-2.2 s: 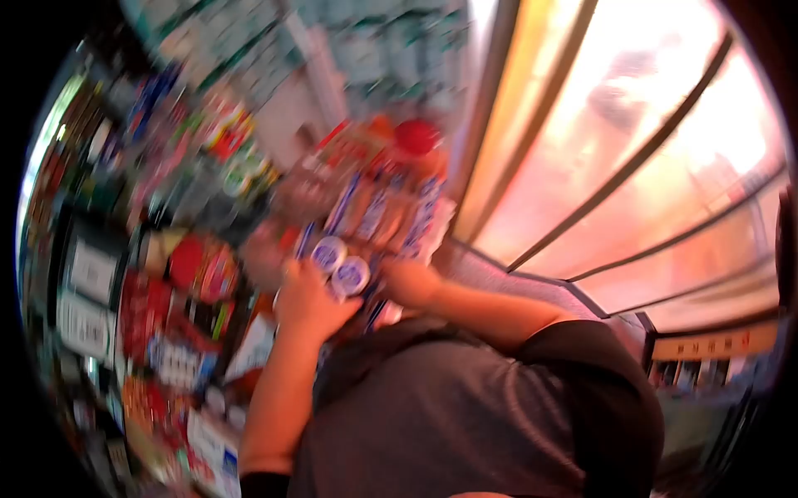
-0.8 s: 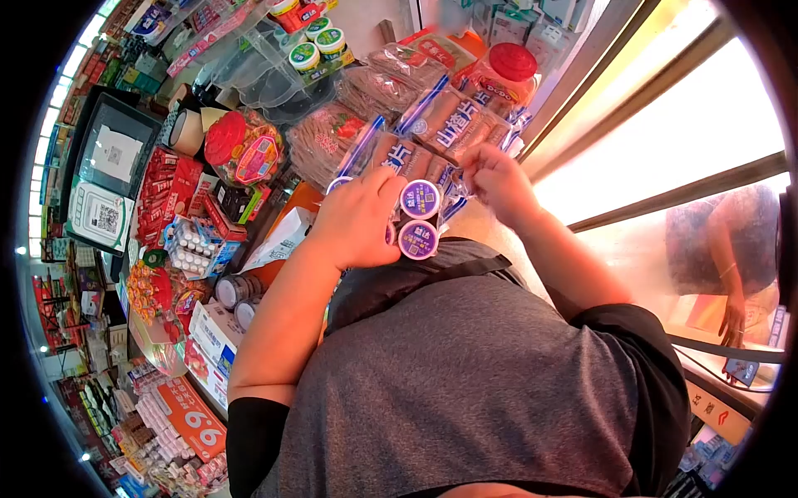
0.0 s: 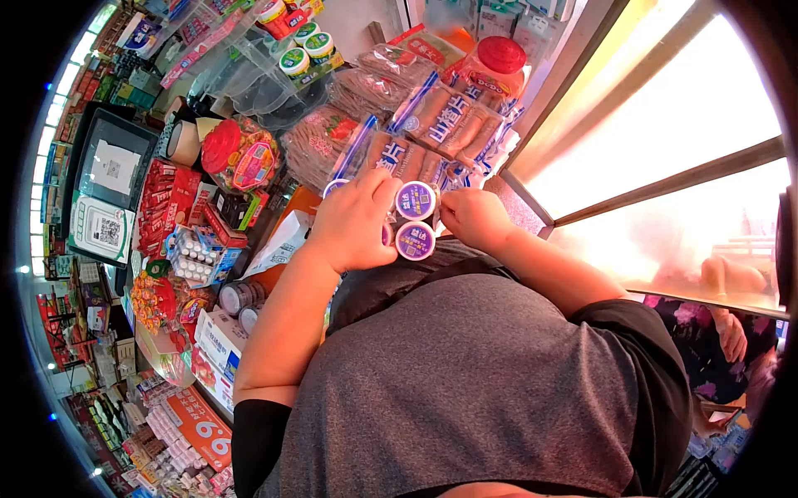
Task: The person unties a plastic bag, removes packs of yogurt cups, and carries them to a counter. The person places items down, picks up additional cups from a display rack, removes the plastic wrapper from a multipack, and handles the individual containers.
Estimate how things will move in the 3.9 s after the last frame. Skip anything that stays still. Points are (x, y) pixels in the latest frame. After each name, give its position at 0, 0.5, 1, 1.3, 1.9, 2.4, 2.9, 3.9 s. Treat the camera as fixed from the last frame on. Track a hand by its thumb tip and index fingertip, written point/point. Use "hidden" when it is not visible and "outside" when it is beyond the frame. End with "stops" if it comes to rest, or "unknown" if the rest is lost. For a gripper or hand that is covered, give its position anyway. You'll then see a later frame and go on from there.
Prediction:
left hand: (389, 235)/(396, 188) (389, 234)/(394, 191) (399, 231)/(399, 196) (398, 224)/(392, 189) (381, 199)/(380, 190) (389, 209)/(381, 201) (384, 202)/(378, 199) (388, 195)/(378, 196)
right hand: (441, 212)/(452, 213) (442, 183)/(444, 175) (423, 177)/(415, 164) (421, 189)/(404, 173) (405, 200)/(397, 187) (405, 191)/(404, 184) (419, 170)/(411, 163) (395, 186)/(396, 177)

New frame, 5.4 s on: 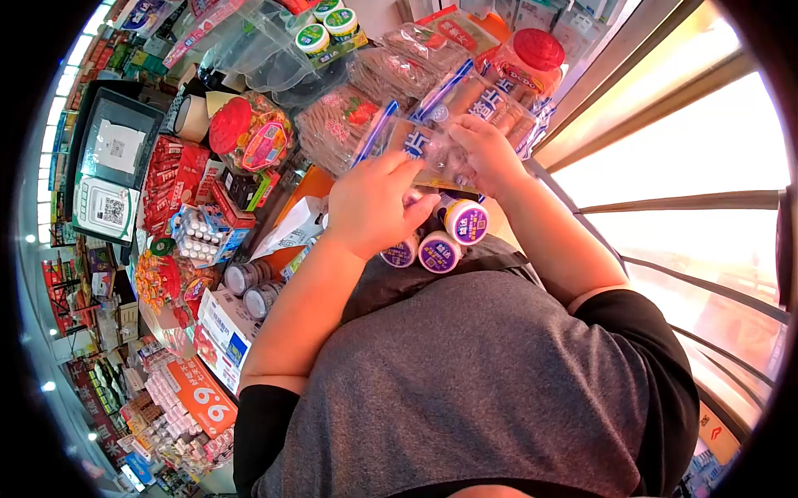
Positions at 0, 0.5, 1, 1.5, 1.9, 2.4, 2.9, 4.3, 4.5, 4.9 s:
multipack of purple-lidded white cups: (416, 230) (407, 228) (399, 229) (392, 228) (403, 229) (418, 222) (411, 218) (240, 74) (248, 70) (254, 66)
left hand: (428, 198)/(416, 178) (415, 197)/(403, 202) (408, 183)/(399, 185) (363, 229)/(361, 230) (369, 239)/(367, 234) (355, 223)/(363, 223) (339, 215)/(357, 212) (185, 88)/(200, 74) (194, 84)/(206, 71) (192, 77)/(211, 65)
right hand: (450, 123)/(445, 129) (484, 163)/(482, 176) (449, 229)/(447, 228) (448, 217)/(461, 220) (445, 224)/(445, 225) (466, 232)/(460, 227) (474, 229)/(462, 219) (288, 103)/(285, 101) (296, 103)/(292, 100) (299, 98)/(288, 103)

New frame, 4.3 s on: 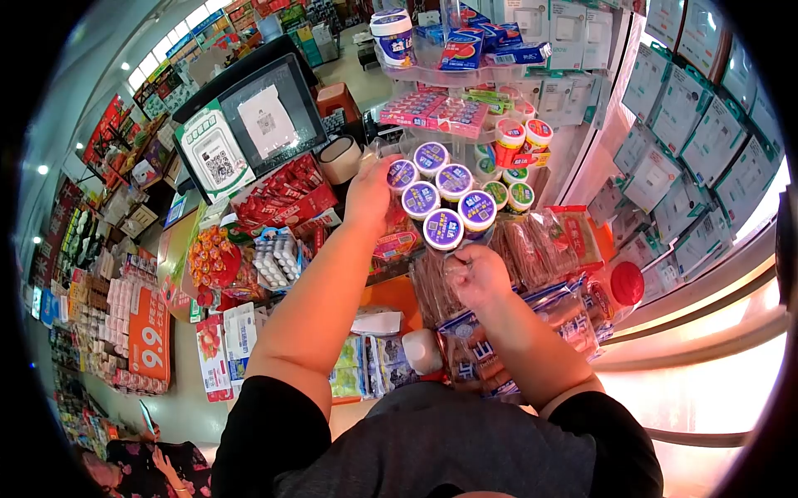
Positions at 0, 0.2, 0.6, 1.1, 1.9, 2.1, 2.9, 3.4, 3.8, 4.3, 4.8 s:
multipack of purple-lidded white cups: (438, 194) (445, 195) (454, 199) (460, 189) (464, 187) (457, 190) (403, 168) (395, 169) (409, 213) (414, 327) (397, 365)
left hand: (387, 160)/(404, 158) (394, 162)/(409, 159) (398, 156)/(415, 157) (403, 139)/(424, 143) (400, 144)/(419, 146) (386, 147)/(401, 146) (356, 182)/(361, 167) (355, 178)/(348, 161) (341, 240)/(346, 243) (370, 343)/(378, 361) (343, 380)/(372, 364)
right hand: (458, 251)/(455, 245) (462, 254)/(459, 248) (471, 257)/(459, 253) (477, 238)/(462, 234) (489, 226)/(472, 226) (476, 237)/(459, 228) (429, 203)/(420, 199) (419, 208)/(412, 210) (441, 275)/(436, 263) (458, 382)/(453, 375) (436, 408)/(436, 400)

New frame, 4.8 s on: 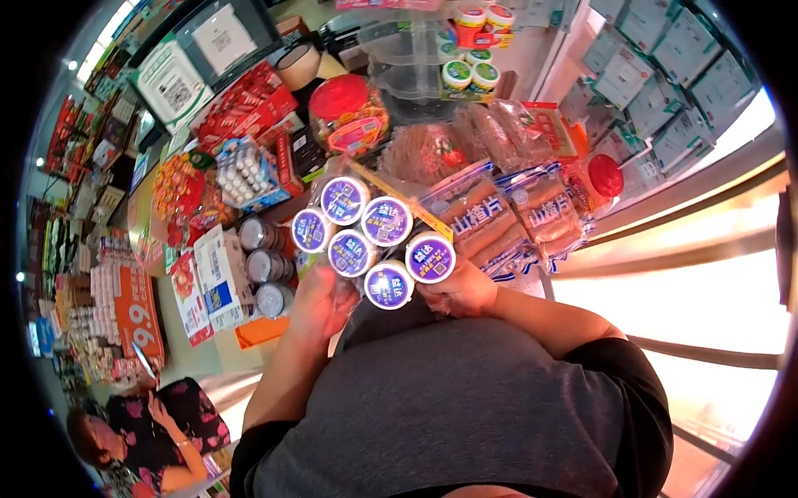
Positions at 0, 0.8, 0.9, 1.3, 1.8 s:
multipack of purple-lidded white cups: (370, 240) (363, 275) (361, 275) (364, 278) (313, 339)
left hand: (312, 262)/(343, 245) (317, 280)/(345, 272) (316, 282)/(345, 273) (327, 291)/(351, 271) (282, 354)/(300, 328)
right hand: (419, 290)/(418, 280) (582, 223)/(581, 227) (569, 213)/(564, 217) (586, 204)/(589, 203) (409, 256)/(402, 259)

